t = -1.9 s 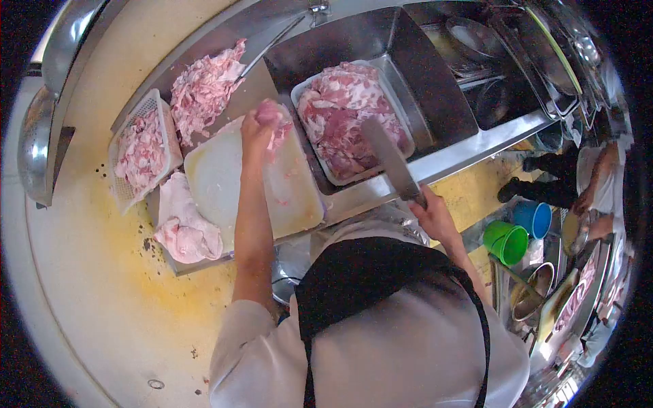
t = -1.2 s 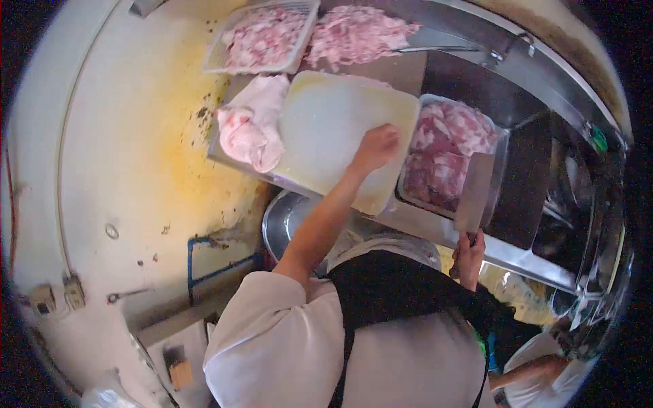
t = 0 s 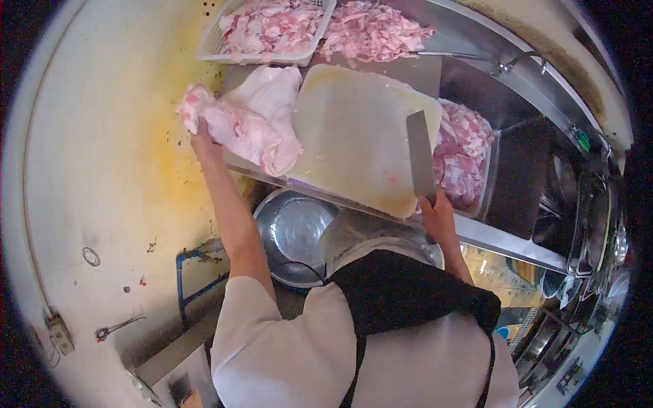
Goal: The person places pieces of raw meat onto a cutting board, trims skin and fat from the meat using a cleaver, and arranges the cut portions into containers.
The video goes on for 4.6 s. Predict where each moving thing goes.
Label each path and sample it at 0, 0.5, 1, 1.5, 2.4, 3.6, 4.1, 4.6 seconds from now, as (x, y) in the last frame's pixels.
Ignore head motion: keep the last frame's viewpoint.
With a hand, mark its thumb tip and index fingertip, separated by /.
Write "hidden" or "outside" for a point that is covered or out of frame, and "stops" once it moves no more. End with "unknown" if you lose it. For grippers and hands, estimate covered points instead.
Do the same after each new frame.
steel cleaver: (420, 158) (502, 181) (494, 207) (467, 209) (482, 199) (390, 130) (326, 95) (385, 152)
large slab of pork skin and fat: (250, 120) (361, 135) (362, 135) (366, 137) (619, 223) (363, 154) (364, 151) (365, 147)
left hand: (205, 116)/(203, 110) (444, 191)/(451, 178) (272, 142)/(270, 143) (299, 82)/(302, 77) unknown
right hand: (423, 198)/(430, 189) (495, 203)/(493, 206) (486, 236)/(485, 237) (461, 250)/(462, 245) (485, 233)/(484, 220) (414, 167)/(415, 153) (349, 124)/(353, 114) (416, 192)/(419, 177)

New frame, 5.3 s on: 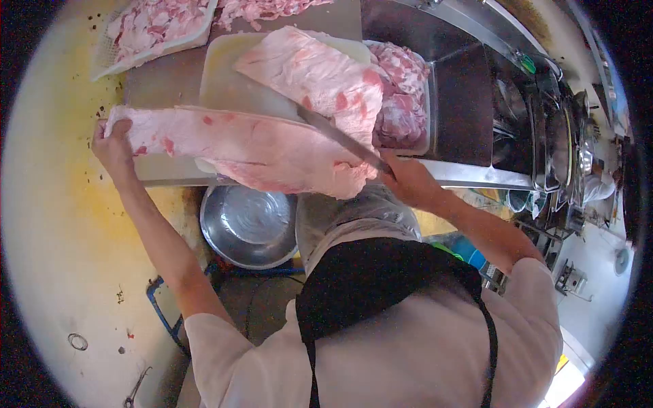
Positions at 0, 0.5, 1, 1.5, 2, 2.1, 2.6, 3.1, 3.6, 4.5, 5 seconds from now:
steel cleaver: (344, 141) (319, 101) (366, 185) (345, 136) (353, 154) (337, 119) (344, 168) (319, 141) (287, 120) (341, 164) (314, 156)
long strip of fatty pork: (240, 146) (209, 136) (185, 135) (175, 114) (150, 125) (152, 121) (166, 108) (197, 113) (196, 98) (260, 95) (260, 95)
left hand: (124, 118)/(120, 125) (55, 111)/(51, 113) (31, 98)/(27, 104) unknown
right hand: (381, 174)/(383, 161) (356, 139)/(357, 124) (399, 220)/(403, 207) (371, 197)/(374, 180) (377, 209)/(383, 197) (361, 193)/(368, 181) (372, 213)/(376, 198) (342, 194)/(348, 183) (312, 165)/(317, 146) (377, 201)/(378, 185) (351, 193)/(355, 179)

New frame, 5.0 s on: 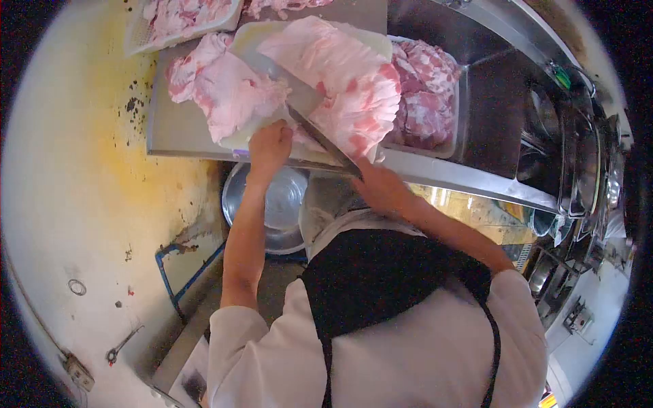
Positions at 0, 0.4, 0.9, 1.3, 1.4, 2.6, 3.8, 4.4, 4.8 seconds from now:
steel cleaver: (323, 141) (362, 165) (477, 136) (491, 123) (483, 118) (271, 116) (336, 88) (369, 116) (400, 153)
large slab of pork skin and fat: (340, 75) (340, 75) (340, 74) (318, 28) outside (337, 75) (348, 63) stops
small piece of pale pork skin: hidden hidden hidden hidden hidden hidden hidden (272, 90) (131, 0)
left hand: (287, 127)/(284, 128) outside (385, 123)/(375, 82) (353, 5)/outside outside (297, 136)/(283, 134) (302, 92)/(289, 80) (295, 103)/(279, 89) (140, 3)/(131, 3)
right hand: (357, 182)/(363, 169) (400, 202)/(402, 186) (472, 176)/(471, 176) (487, 162)/(485, 161) (480, 157)/(479, 157) (324, 131)/(321, 118) (368, 128)/(374, 116) (403, 157)/(408, 141) (421, 199)/(427, 189)

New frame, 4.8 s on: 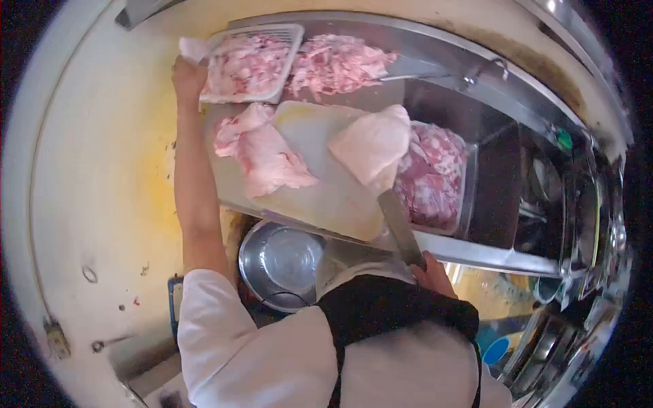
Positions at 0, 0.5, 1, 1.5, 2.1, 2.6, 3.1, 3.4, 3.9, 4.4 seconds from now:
steel cleaver: (400, 228) (423, 197) (358, 186) (339, 169) (386, 187) (331, 121) (415, 214) (421, 206) (385, 167) (370, 174)
large slab of pork skin and fat: (371, 146) (379, 146) (356, 162) (356, 161) (364, 153) (366, 155) (369, 156) (377, 159) (231, 54) (248, 59)
small piece of pale pork skin: (194, 49) (207, 63) stops
rectangular piece of pale pork skin: hidden hidden hidden (336, 192) (247, 58) (247, 58) (247, 58) (247, 58) hidden hidden
left hand: (205, 62)/(197, 57) (361, 153)/(351, 145) (320, 182)/(314, 166) (315, 187)/(308, 170) (288, 103)/(285, 104) (344, 159)/(334, 151) (349, 158)/(344, 146) (371, 145)/(362, 143) (211, 53)/(210, 51) (248, 178)/(244, 180)
right hand: (414, 267)/(421, 259) (426, 240)/(431, 227) (382, 220)/(388, 208) (367, 202)/(371, 188) (401, 228)/(409, 216) (355, 148)/(358, 136) (430, 252)/(437, 246) (426, 246)/(429, 246) (385, 208)/(391, 206) (372, 211)/(380, 207)

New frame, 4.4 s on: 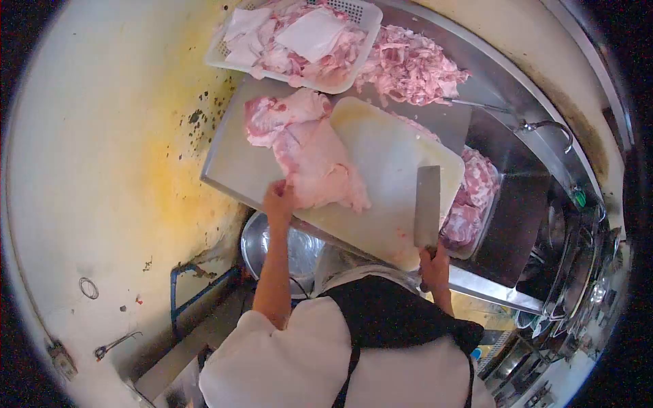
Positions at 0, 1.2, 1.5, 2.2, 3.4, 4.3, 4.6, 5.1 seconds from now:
steel cleaver: (428, 208) (422, 245) (457, 216) (406, 225) (468, 248) (466, 273) (476, 256) (458, 222)
long strip of fatty pork: (308, 151) (469, 152) (486, 225) (385, 173) (425, 167) stops
honing steel rod: (480, 105) (480, 105) (480, 105) (480, 105) (480, 105) (497, 116) (474, 196) (446, 221)
narrow pork fat offcut: hidden hidden hidden hidden (307, 188) (403, 215) stops
right hand: (423, 248)/(430, 243) (429, 281)/(423, 269) (454, 253)/(451, 241) (412, 266)/(419, 257) (450, 285)/(456, 283) (470, 296)/(478, 288) (486, 272)/(493, 265) (466, 248)/(470, 240)

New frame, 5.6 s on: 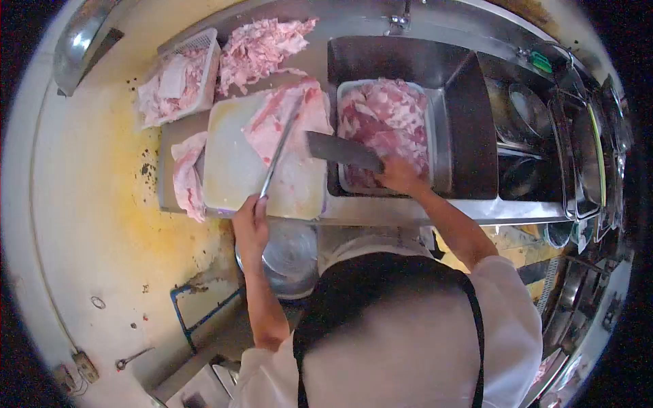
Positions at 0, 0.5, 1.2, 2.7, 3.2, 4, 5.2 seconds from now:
steel cleaver: (344, 151) (326, 143) (376, 62) (390, 142) (371, 150) (310, 131) (289, 126)
long strip of fatty pork: (286, 120) (286, 120) (286, 120) (233, 87) (279, 124) (268, 118) (271, 125)
honing steel rod: (281, 148) (287, 165) (344, 98) (339, 37) stops
left hand: (263, 198)/(264, 195) (274, 188)/(275, 185) (307, 126)/(309, 124) (212, 75)/(211, 61) (265, 147)/(266, 141) (289, 139)/(288, 134) (272, 147)/(270, 140)
right hand: (377, 177)/(378, 165) (361, 170)/(363, 154) (397, 92)/(399, 99) (401, 185)/(408, 174) (385, 188)/(386, 184) (325, 165)/(329, 156) (296, 154)/(302, 147)

